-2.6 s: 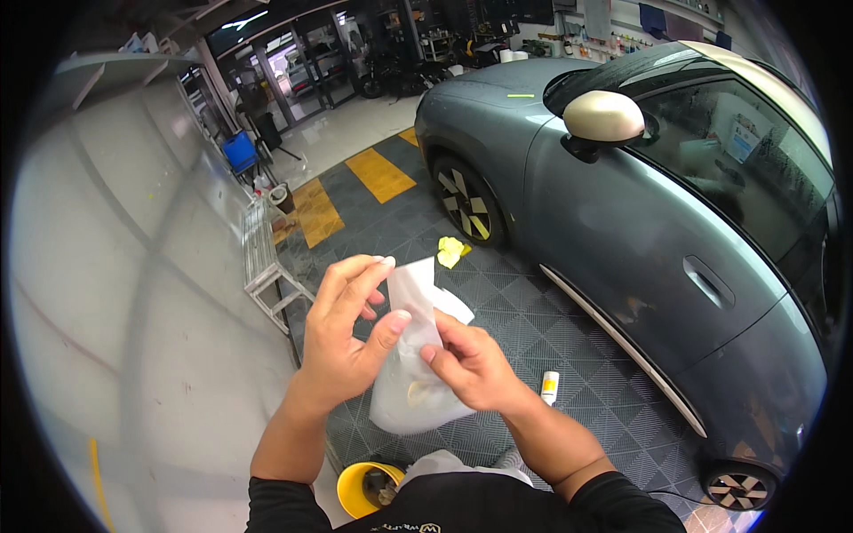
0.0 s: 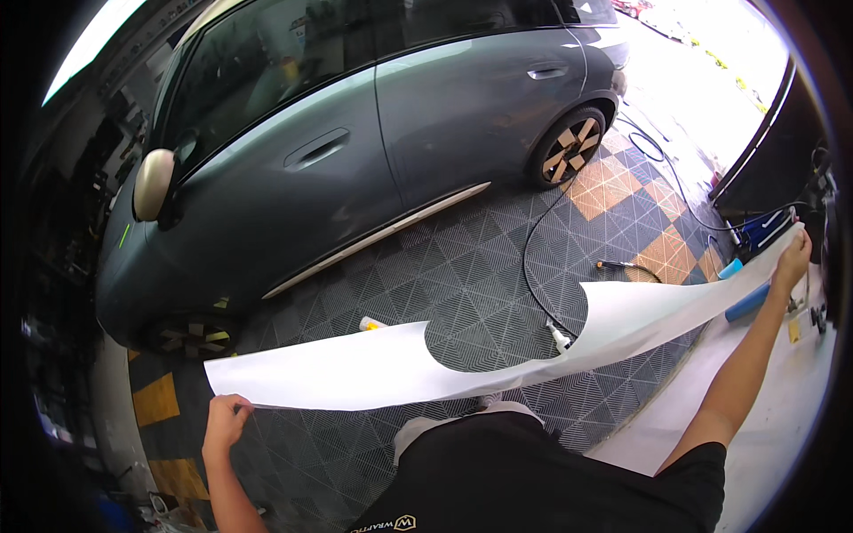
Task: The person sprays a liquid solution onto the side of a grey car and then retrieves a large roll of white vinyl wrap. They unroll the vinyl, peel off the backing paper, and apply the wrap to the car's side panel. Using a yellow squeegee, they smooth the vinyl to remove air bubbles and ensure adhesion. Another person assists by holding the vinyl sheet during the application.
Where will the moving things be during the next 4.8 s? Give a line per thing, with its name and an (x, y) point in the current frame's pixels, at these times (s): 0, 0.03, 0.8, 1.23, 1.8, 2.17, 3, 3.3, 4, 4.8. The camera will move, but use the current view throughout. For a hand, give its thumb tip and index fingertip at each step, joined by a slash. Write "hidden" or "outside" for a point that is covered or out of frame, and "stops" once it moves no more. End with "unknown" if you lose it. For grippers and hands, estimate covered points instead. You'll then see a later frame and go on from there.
large translucent wrap film sheet: (493, 380) (507, 374) (512, 345) (585, 268) (581, 265) (652, 207) (651, 200) (644, 198) (634, 156) (633, 144)
left hand: (245, 414)/(239, 408) (248, 407)/(241, 402) (224, 376)/(212, 373) (196, 334)/(178, 349) unknown
right hand: (798, 232)/(798, 229) (797, 233)/(797, 231) (812, 276)/(815, 276) (773, 223)/(772, 226) (740, 187)/(740, 190) (740, 186)/(739, 189) (736, 185)/(736, 188) (733, 186)/(733, 189) (726, 144)/(726, 140) (551, 202)/(562, 189)

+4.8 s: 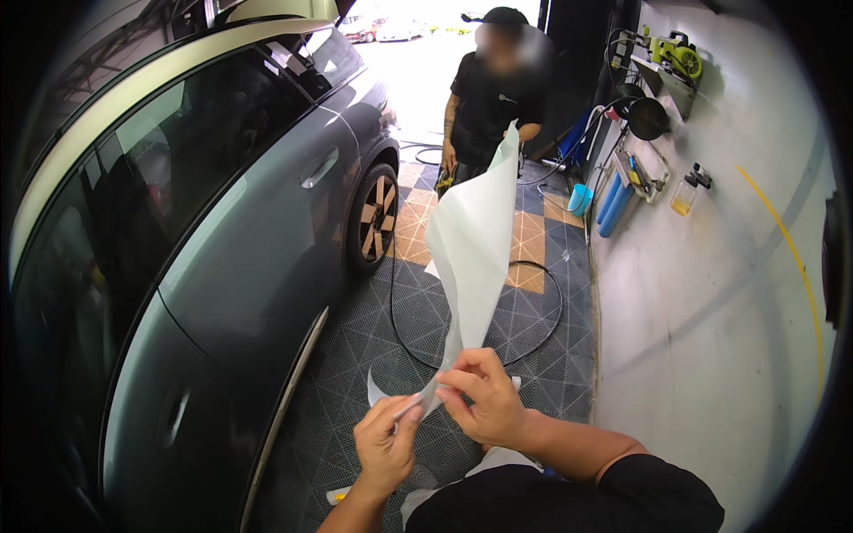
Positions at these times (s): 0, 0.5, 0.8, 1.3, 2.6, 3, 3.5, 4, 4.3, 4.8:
large translucent wrap film sheet: (473, 260) (520, 304) (578, 287) (633, 283) (653, 262) (628, 258) (600, 225) (577, 202) (589, 242) (601, 273)
white backing paper: hidden hidden hidden hidden hidden hidden hidden hidden (520, 264) (490, 278)
left hand: (420, 411)/(421, 402) (528, 415)/(543, 388) (580, 388)/(593, 361) (621, 368)/(631, 344) (647, 350)/(643, 337) (632, 332)/(627, 328) (613, 300)/(610, 301) (579, 267)/(578, 272) (496, 227)/(502, 228) (421, 225)/(426, 226)
right hand: (434, 399)/(436, 382) (524, 422)/(539, 408) (580, 393)/(591, 377) (626, 368)/(631, 358) (640, 344)/(645, 343) (639, 337)/(641, 335) (619, 306)/(616, 311) (586, 267)/(574, 278) (616, 284)/(608, 286) (668, 338)/(665, 348)

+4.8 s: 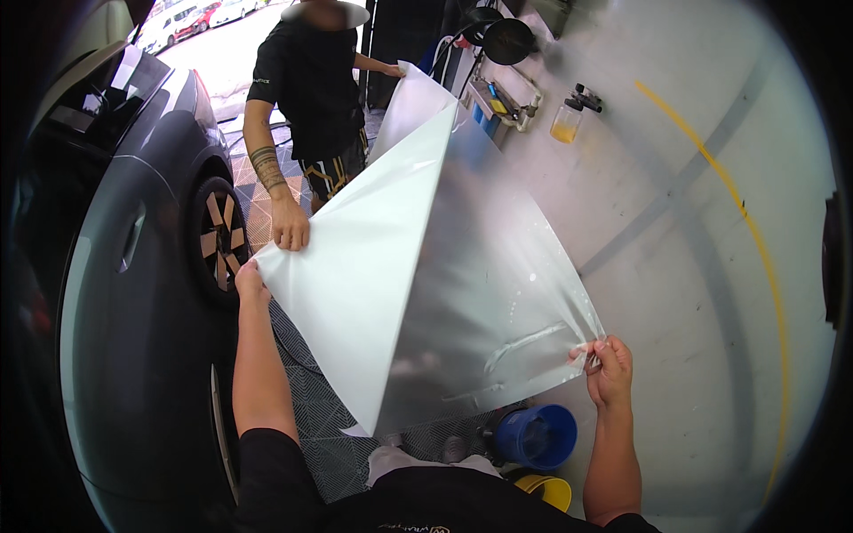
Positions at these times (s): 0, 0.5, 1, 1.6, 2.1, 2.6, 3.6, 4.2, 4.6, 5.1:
large translucent wrap film sheet: (486, 273) (476, 310) (484, 354) (468, 376) (485, 350) (498, 329) (554, 373) (578, 432) (545, 464) (501, 429)
white backing paper: (360, 266) (354, 244) (336, 257) (336, 257) (336, 257) (336, 257) (336, 257) (336, 257) (336, 257) hidden
white spray bottle with yellow trigger: (346, 515) (346, 515) (346, 515) (346, 515) (346, 515) (348, 516) (258, 432) outside outside outside
left hand: (254, 258)/(261, 255) (354, 421)/(332, 396) (430, 438)/(414, 426) (475, 454)/(462, 442) (402, 473)/(392, 463) (362, 503)/(357, 496) (257, 373)/(257, 365) outside outside outside/(249, 532)
right hand: (596, 341)/(594, 354) (609, 362)/(606, 377) (666, 345)/(661, 356) (685, 383)/(679, 371) unknown

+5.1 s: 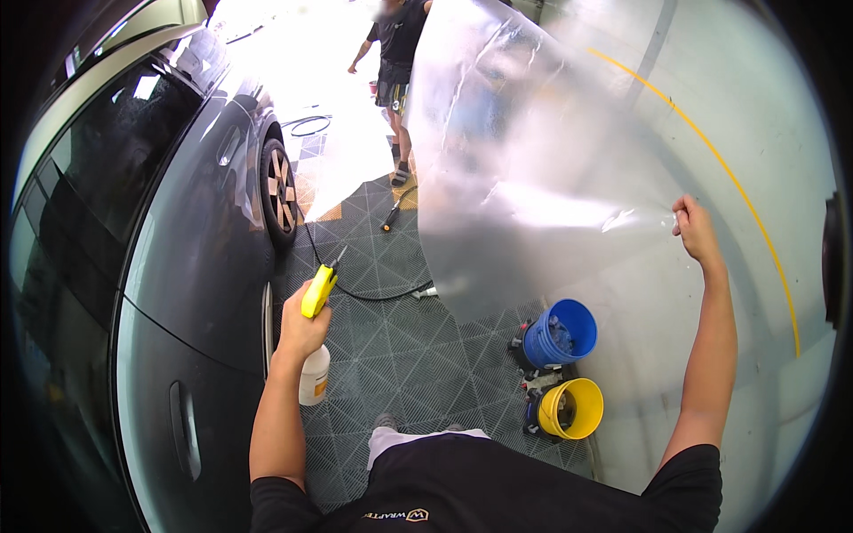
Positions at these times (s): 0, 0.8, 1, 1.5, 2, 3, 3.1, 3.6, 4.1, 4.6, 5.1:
large translucent wrap film sheet: (513, 167) (497, 176) (491, 177) (481, 194) (486, 215) (470, 387) (459, 442) outside hidden outside outside
white spray bottle with yellow trigger: (315, 353) (308, 380) (307, 390) (276, 297) (317, 341) outside outside outside outside outside hidden
left hand: (325, 308)/(325, 293) (341, 368)/(344, 356) (342, 391)/(343, 376) (303, 241)/(302, 229) (340, 297)/(338, 290) (440, 515)/(424, 511) outside outside outside unknown
right hand: (681, 211)/(677, 212) (664, 217)/(657, 218) (659, 224)/(652, 225) (661, 242)/(654, 242) (668, 273)/(664, 275) (565, 408)/(563, 410) (542, 457)/(542, 454) outside unknown

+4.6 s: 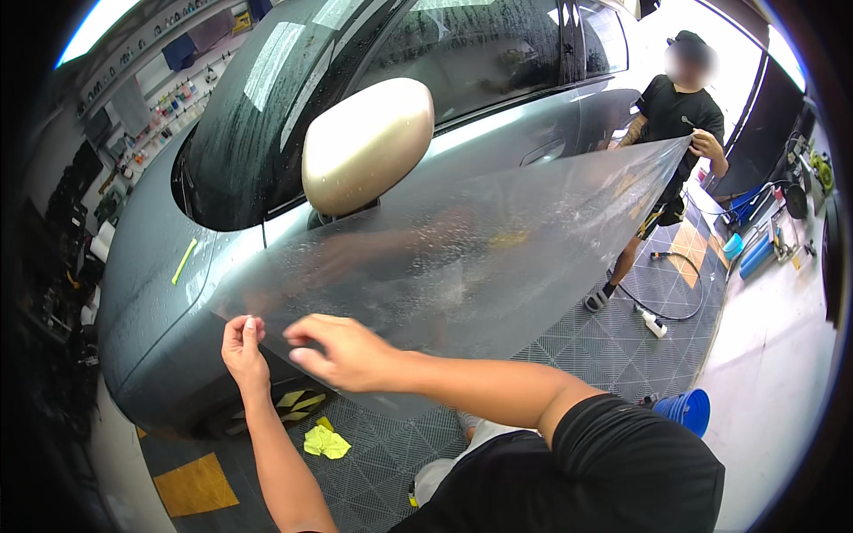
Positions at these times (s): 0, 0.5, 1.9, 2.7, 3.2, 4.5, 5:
large translucent wrap film sheet: (453, 253) (405, 245) (273, 236) (272, 231) (289, 234) (274, 227) (272, 226)
left hand: (256, 319)/(258, 318) (240, 268)/(242, 267) (226, 245)/(237, 231) (229, 244)/(237, 233) (225, 249)/(235, 240) (228, 242)/(237, 229) (227, 244)/(232, 225)
right hand: (311, 354)/(306, 334) (358, 286)/(371, 252) (221, 240)/(220, 233) (225, 239)/(225, 234) (221, 245)/(223, 241) (224, 235)/(225, 230) (227, 234)/(226, 230)

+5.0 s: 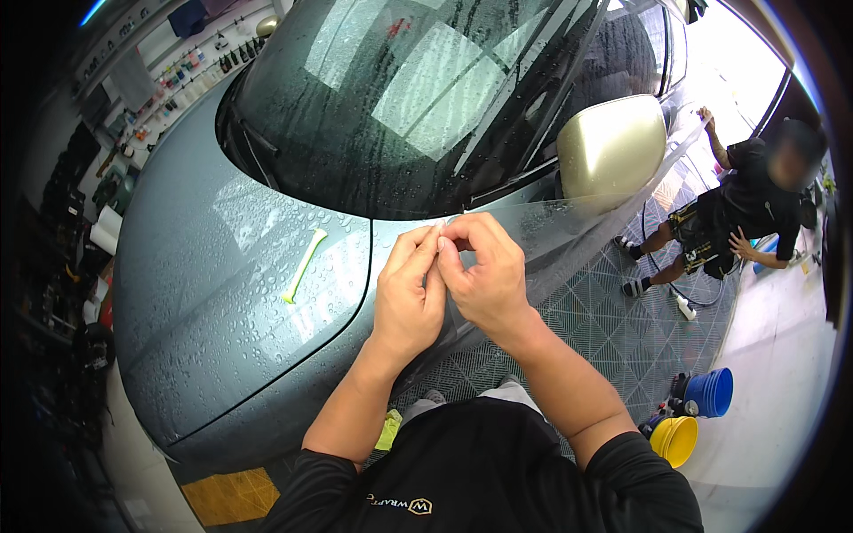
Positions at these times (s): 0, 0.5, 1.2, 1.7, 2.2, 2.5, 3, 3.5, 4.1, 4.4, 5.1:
large translucent wrap film sheet: (566, 240) (557, 238) (618, 250) (649, 284) (699, 292) (683, 277) (699, 261) (716, 288) (724, 310) (720, 323) (740, 356)
clear plastic cover layer: hidden hidden (526, 306) (633, 310) (680, 317) (683, 311) (701, 299) (700, 300) (707, 321) stops
left hand: (438, 256)/(444, 225) (435, 248)/(444, 251) (447, 286)/(447, 287) (587, 279)/(584, 282) (690, 353)/(685, 353) (653, 346)/(654, 350) (648, 317)/(650, 319) (689, 320)/(697, 316) (729, 323)/(732, 326) (751, 323)/(752, 324) (793, 159)/(795, 162)
right hand: (445, 241)/(450, 236) (448, 255)/(456, 252) (560, 311)/(561, 307) (665, 334)/(663, 333) (706, 340)/(706, 338) (707, 328)/(705, 327) (723, 316)/(723, 314) (729, 322)/(729, 320) (727, 349)/(725, 352) (632, 406)/(649, 405) (646, 416)/(663, 418)

